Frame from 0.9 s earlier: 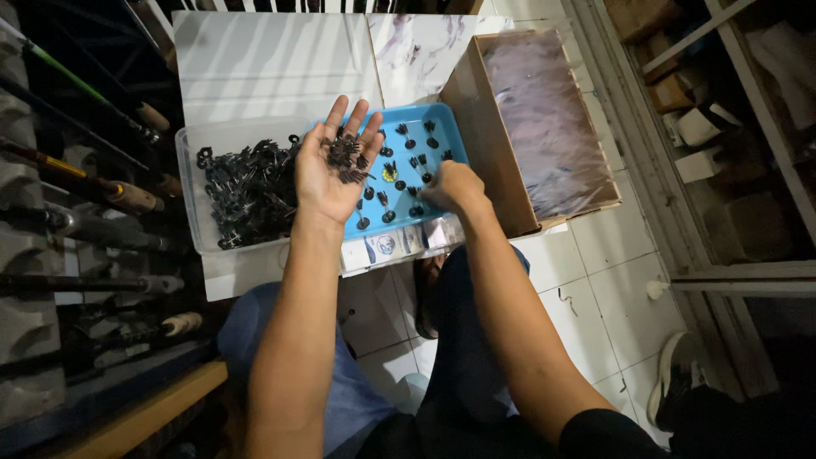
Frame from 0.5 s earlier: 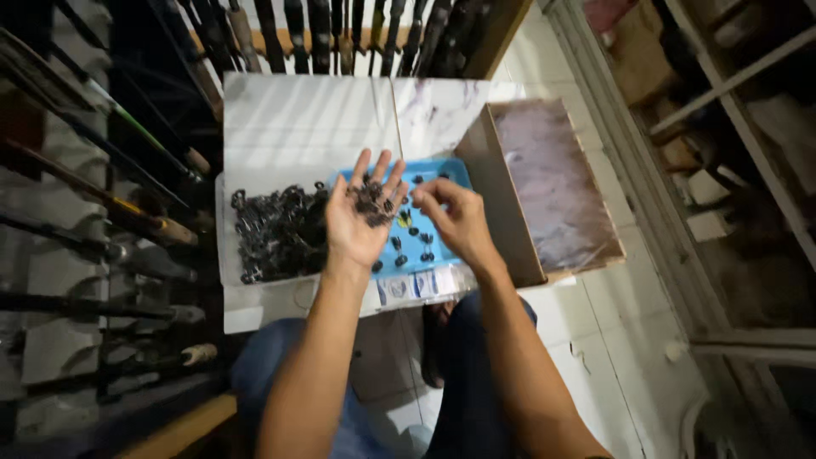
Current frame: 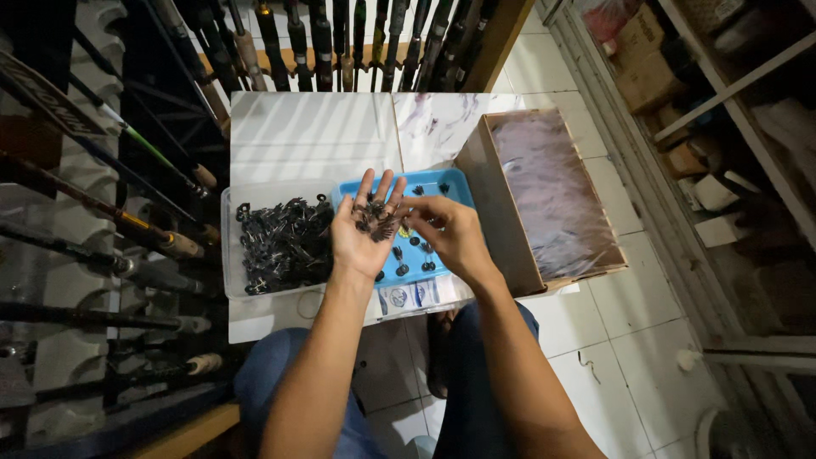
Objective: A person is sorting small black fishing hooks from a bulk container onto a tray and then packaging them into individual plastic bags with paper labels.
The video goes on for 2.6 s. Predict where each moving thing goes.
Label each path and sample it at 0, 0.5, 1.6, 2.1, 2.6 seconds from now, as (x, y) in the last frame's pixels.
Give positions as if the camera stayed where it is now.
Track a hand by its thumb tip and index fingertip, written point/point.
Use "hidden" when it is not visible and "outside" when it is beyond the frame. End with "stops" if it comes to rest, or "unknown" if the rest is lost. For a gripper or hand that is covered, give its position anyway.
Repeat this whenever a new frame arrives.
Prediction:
small black hook: (404, 217) (460, 230) (462, 247) hidden hidden
right hand: (407, 223)/(398, 206) (464, 233)/(466, 228) (476, 243)/(475, 244) (434, 208)/(437, 208) (403, 219)/(400, 210)

